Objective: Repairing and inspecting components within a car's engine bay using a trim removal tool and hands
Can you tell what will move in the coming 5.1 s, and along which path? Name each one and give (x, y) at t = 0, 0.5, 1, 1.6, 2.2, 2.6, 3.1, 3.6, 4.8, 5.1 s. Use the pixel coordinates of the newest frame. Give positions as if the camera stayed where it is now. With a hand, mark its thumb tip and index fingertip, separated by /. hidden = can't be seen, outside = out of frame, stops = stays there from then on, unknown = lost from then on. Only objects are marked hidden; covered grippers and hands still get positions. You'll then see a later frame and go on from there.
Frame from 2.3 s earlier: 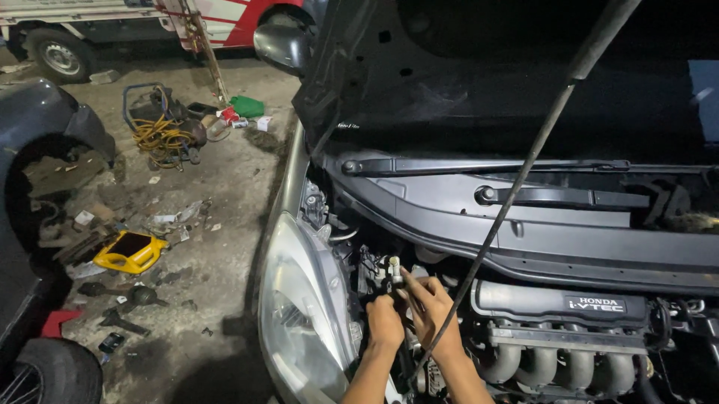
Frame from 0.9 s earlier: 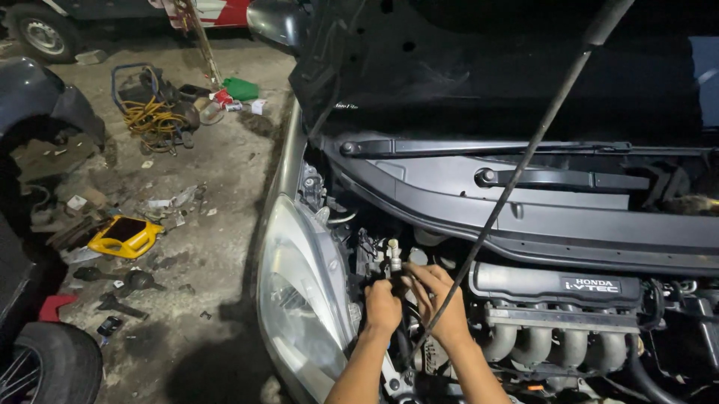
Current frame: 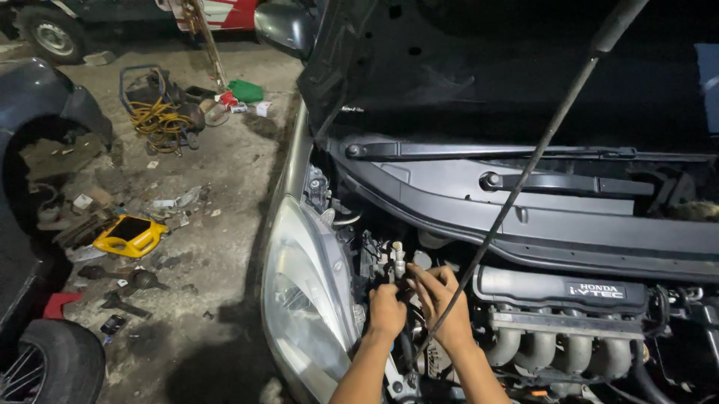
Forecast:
screwdriver-style trim tool with amber handle: (408, 281) (409, 280) (410, 279) (414, 281) (416, 285) (474, 281) (492, 292) (492, 292) (468, 242) (475, 246)
left hand: (393, 302)/(404, 295) (389, 302)/(406, 294) (391, 302)/(403, 295) (392, 303)/(400, 303) (391, 303)/(403, 299) (403, 300)/(418, 276) (405, 299)/(422, 278) (403, 299)/(423, 277) (440, 291)/(437, 280) (444, 279)/(450, 279)
right hand: (415, 282)/(410, 265) (413, 283)/(409, 260) (421, 282)/(412, 264) (415, 282)/(412, 273) (412, 291)/(410, 283) (499, 274)/(496, 272) (511, 293)/(510, 286) (508, 292)/(508, 285) (469, 249)/(476, 228) (481, 247)/(475, 231)

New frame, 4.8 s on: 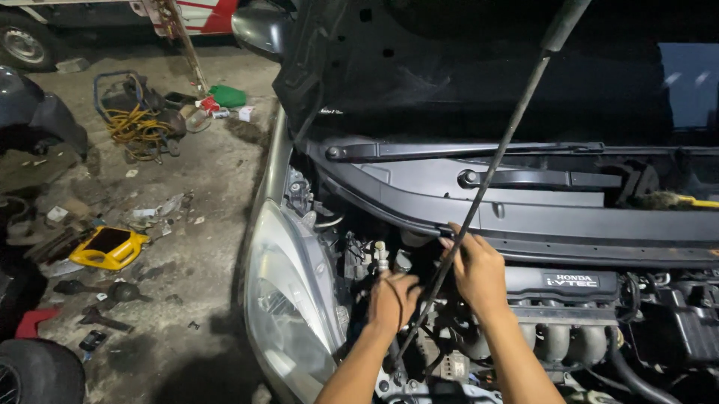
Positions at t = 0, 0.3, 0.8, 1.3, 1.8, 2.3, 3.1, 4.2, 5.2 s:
screwdriver-style trim tool with amber handle: (443, 238) (450, 241) (449, 241) (450, 248) (436, 254) (427, 258) stops
left hand: (420, 287)/(417, 277) (425, 276)/(431, 276) (423, 278)/(425, 283) (425, 282)/(429, 285) (419, 286)/(420, 285) (415, 290)/(415, 284) (420, 286)/(416, 278) (406, 270)/(413, 275) (408, 272)/(409, 270)
right hand: (444, 245)/(451, 224) (456, 243)/(450, 227) (447, 242)/(444, 226) (451, 248)/(447, 238) (432, 251)/(435, 238) (425, 254)/(424, 238) (428, 255)/(428, 240) (428, 257)/(421, 238) (434, 258)/(432, 244)

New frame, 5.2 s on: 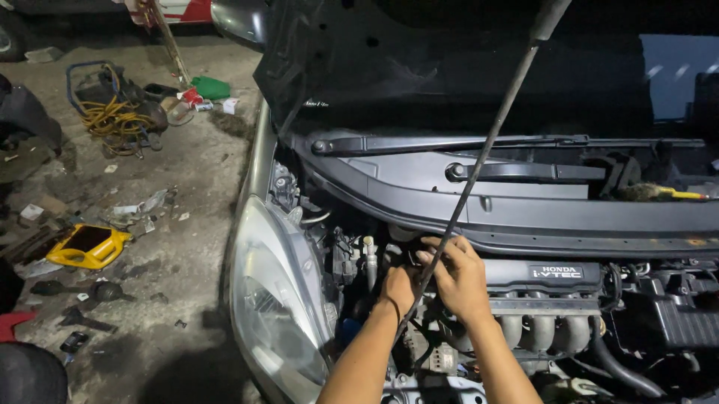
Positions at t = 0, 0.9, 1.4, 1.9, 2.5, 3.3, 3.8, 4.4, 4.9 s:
screwdriver-style trim tool with amber handle: (421, 256) (436, 255) (433, 263) (442, 262) (452, 260) (450, 262) (448, 260) (443, 267) (442, 269)
left hand: (398, 268)/(399, 265) (408, 280)/(412, 283) (417, 291)/(413, 287) (423, 281)/(416, 289) (423, 282)/(415, 272) (422, 279)/(421, 275) (421, 273)/(427, 276) (418, 280)/(415, 274) (418, 284)/(418, 281)
right hand: (424, 255)/(423, 241) (435, 242)/(452, 251) (432, 252)/(447, 250) (443, 250)/(454, 256) (458, 247)/(466, 246) (454, 244)/(461, 246) (453, 236)/(463, 238) (444, 240)/(460, 242) (446, 248)/(452, 238)

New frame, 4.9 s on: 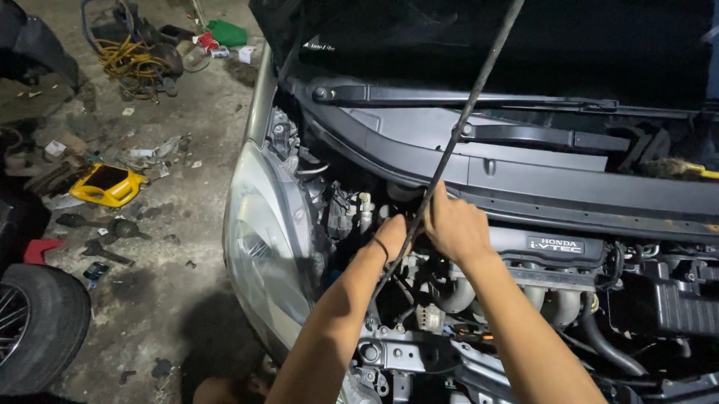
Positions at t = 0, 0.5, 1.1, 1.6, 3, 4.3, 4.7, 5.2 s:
screwdriver-style trim tool with amber handle: (422, 226) (421, 230) (417, 235) (415, 231) (428, 370) (412, 350) (384, 339) (383, 346)
left hand: (402, 241)/(404, 239) (406, 246)/(409, 243) (404, 250)/(404, 242) (398, 252)/(398, 249) (384, 359)/(378, 329) (379, 350)/(381, 350) (364, 353)/(377, 331) (371, 352)/(372, 333)
right hand: (428, 204)/(438, 195) (426, 207)/(444, 211) (422, 213)/(441, 213) (420, 216)/(432, 216) (444, 376)/(443, 366) (418, 352)/(420, 344) (382, 325)/(389, 300) (398, 339)/(396, 306)

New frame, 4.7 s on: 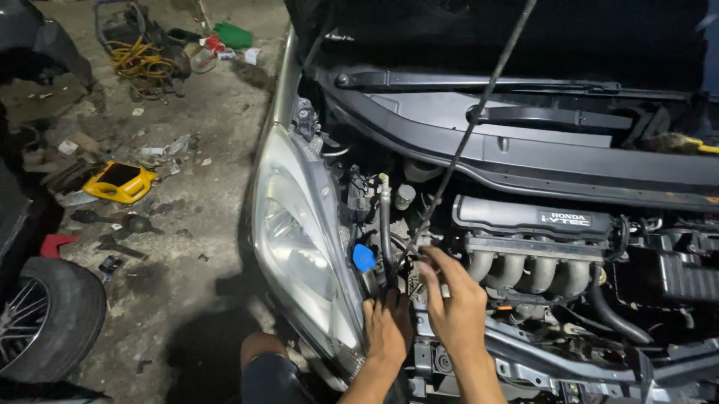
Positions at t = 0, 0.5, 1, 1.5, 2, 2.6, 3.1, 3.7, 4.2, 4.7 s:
screwdriver-style trim tool with amber handle: (422, 283) (424, 284) (420, 294) (416, 296) (420, 298) (419, 299) (427, 305) (430, 299) stops
left hand: (391, 316)/(402, 297) (399, 313)/(399, 297) (384, 344)/(388, 315) (401, 324)/(405, 317) (405, 326)/(405, 306) (385, 344)/(392, 313) (393, 329)/(397, 302) (391, 338)/(398, 317) (382, 337)/(395, 313) (381, 350)/(395, 303)
right hand: (420, 270)/(426, 249) (438, 277)/(435, 249) (426, 294)/(428, 267) (413, 301)/(423, 277) (429, 304)/(434, 269) (421, 309)/(428, 281) (432, 312)/(436, 283) (443, 307)/(442, 272) (431, 299)/(442, 268) (442, 296)/(444, 259)

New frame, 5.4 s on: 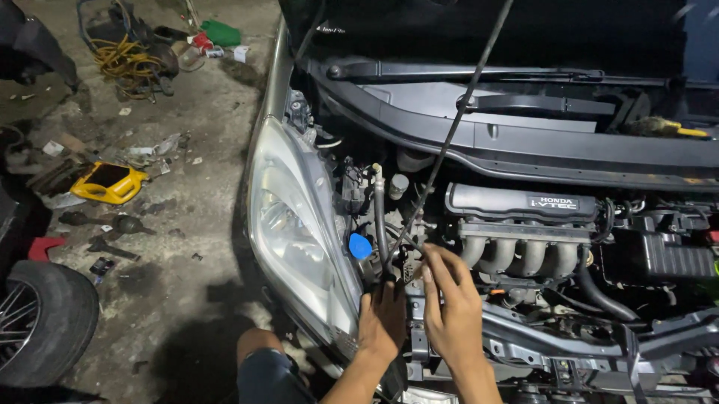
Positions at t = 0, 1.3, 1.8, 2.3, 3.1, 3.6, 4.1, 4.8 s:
screwdriver-style trim tool with amber handle: (418, 275) (420, 273) (425, 275) (424, 275) (436, 274) (440, 280) (427, 277) (464, 298)
left hand: (398, 310)/(403, 297) (382, 321)/(394, 284) (389, 327)/(394, 301) (390, 315)/(402, 296) (380, 319)/(390, 283) (378, 318)/(387, 282) (387, 322)/(385, 305) (393, 318)/(405, 293)
right hand: (425, 272)/(424, 247) (424, 277)/(430, 247) (436, 282)/(431, 246) (433, 277)/(434, 248) (446, 270)/(460, 245) (449, 264)/(466, 281) (432, 261)/(432, 279) (484, 274)/(483, 299)

